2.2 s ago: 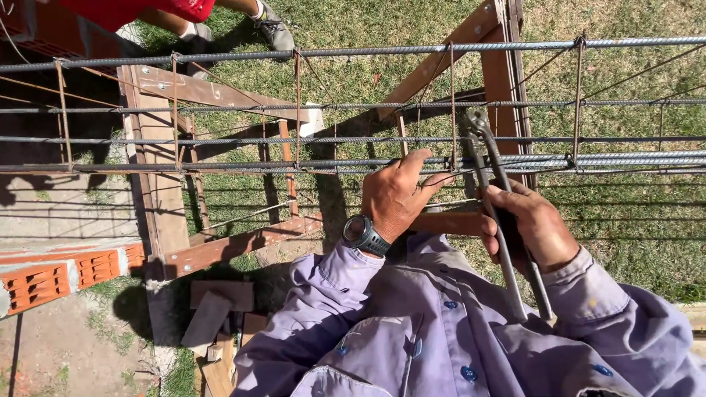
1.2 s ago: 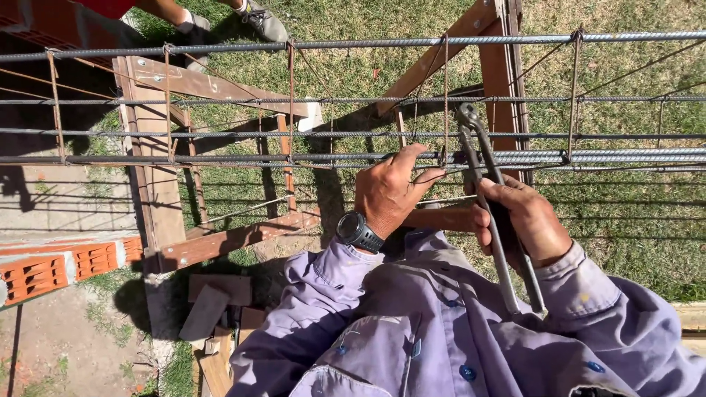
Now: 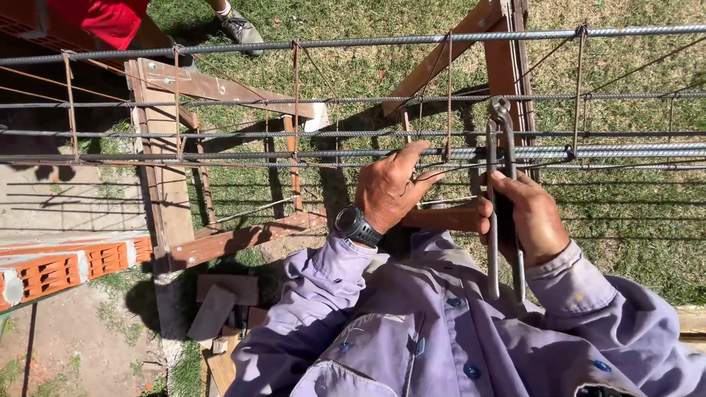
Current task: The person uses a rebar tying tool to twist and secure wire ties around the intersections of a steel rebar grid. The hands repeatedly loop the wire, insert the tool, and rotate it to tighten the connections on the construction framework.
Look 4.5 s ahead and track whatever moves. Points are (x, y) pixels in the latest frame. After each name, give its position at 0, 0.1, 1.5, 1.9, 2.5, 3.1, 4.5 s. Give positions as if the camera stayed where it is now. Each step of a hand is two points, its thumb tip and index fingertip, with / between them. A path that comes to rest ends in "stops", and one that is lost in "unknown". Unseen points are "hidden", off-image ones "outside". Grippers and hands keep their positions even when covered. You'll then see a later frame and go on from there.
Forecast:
steel tying pincers: (504, 193) (481, 204) (588, 99) outside (638, 150) (607, 139) (607, 139)
thin tie wire: (430, 170) (427, 171) (426, 150) (398, 122) (374, 118) (379, 107) (435, 40)
left hand: (435, 172)/(427, 143) (431, 172)/(426, 145) (435, 166)/(423, 145) (387, 159)/(403, 159) (375, 155)/(377, 174) (381, 138)/(386, 152) (441, 55)/(433, 76)
right hand: (490, 178)/(485, 182) (469, 186)/(463, 190) (566, 126)/(576, 129) outside (655, 129)/(664, 133) (449, 11)/(452, 17) outside/(443, 4)

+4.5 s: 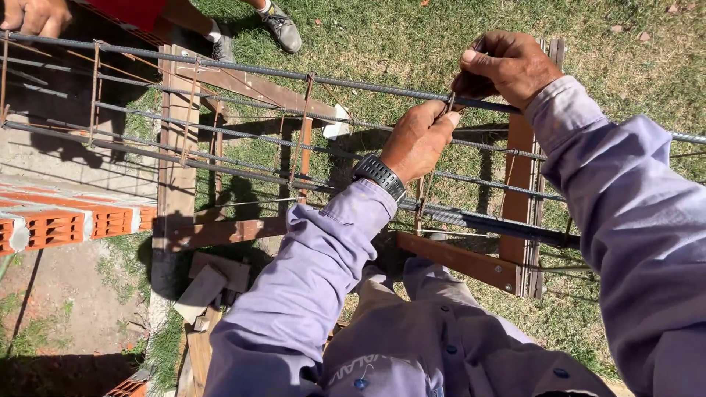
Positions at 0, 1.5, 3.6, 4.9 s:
thin tie wire: (452, 97) (447, 108) (438, 126) hidden
left hand: (455, 115)/(443, 133) (447, 119)/(449, 109) (429, 152)/(430, 128) (556, 84)/(557, 86)
right hand: (463, 55)/(468, 63) (457, 152)/(452, 123) (436, 104)/(452, 101) (469, 108)/(484, 116)

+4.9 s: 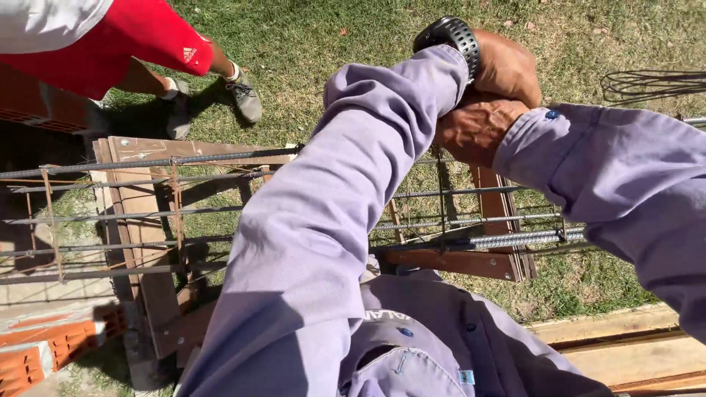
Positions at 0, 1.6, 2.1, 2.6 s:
steel tying pincers: hidden (594, 223) (612, 148) (632, 63)
thin tie wire: hidden (427, 107) (445, 104) (433, 86)
left hand: (520, 101)/(519, 100) (452, 130)/(446, 136) (465, 114)/(459, 124) (447, 105)/(449, 108)
right hand: (447, 133)/(461, 136) (608, 254)/(617, 208) unknown

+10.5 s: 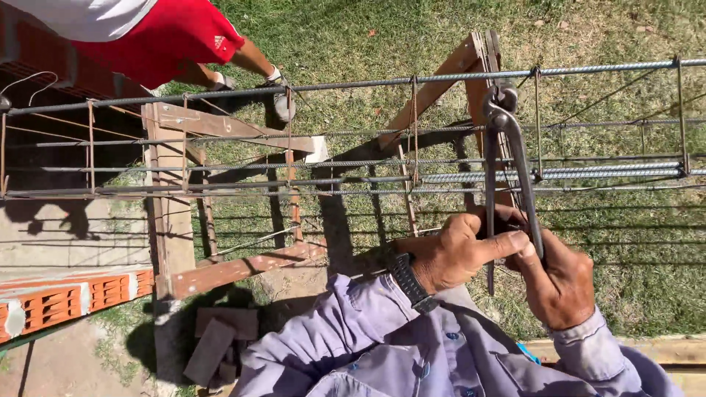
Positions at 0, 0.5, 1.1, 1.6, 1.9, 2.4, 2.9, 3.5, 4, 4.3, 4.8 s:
steel tying pincers: (507, 176) (641, 222) (652, 177) (588, 177) stops
thin tie wire: hidden (458, 313) (463, 257) (480, 249) (468, 252) (446, 258) (377, 228) (400, 201) (405, 184) (407, 177) (406, 175)
left hand: (524, 242)/(529, 229) (466, 305)/(470, 298) (464, 272)/(458, 279) (459, 270)/(464, 269) (450, 282)/(452, 270) (434, 284)/(434, 280) (374, 258)/(376, 245) (401, 213)/(400, 191) (415, 191)/(413, 183) (417, 194)/(411, 187) (412, 192)/(416, 189)
right hand: (522, 242)/(512, 219) (655, 299)/(639, 268) (653, 154)/(640, 161) (546, 186)/(522, 183) (537, 211)/(516, 206) (493, 202)/(483, 211) (422, 193)/(434, 173) (407, 180)/(420, 175) (401, 178)/(414, 177) (401, 178)/(416, 176) (403, 183)/(419, 172)

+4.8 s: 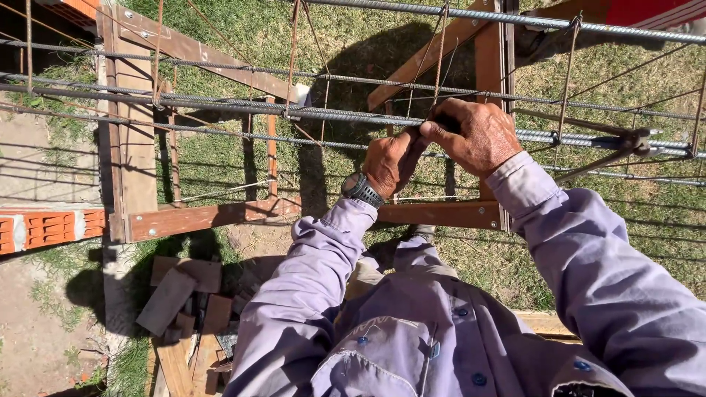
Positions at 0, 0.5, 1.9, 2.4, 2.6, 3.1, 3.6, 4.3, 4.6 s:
thin tie wire: (419, 119) (438, 96) (440, 141) (438, 132) (436, 130) (436, 128) (442, 108) (436, 121) (426, 125)
left hand: (419, 141)/(423, 139) (431, 135)/(417, 139) (433, 136)/(429, 132) (441, 133)/(426, 137) (440, 133)/(425, 137) (434, 127)/(419, 139) (428, 135)/(419, 142) stops
right hand: (421, 123)/(436, 115) (470, 28)/(459, 35) (452, 154)/(446, 156) (442, 132)/(441, 129) (437, 141)/(442, 119) (453, 120)/(451, 134) (447, 96)/(452, 99) (436, 135)/(437, 127) (422, 131)/(446, 128)

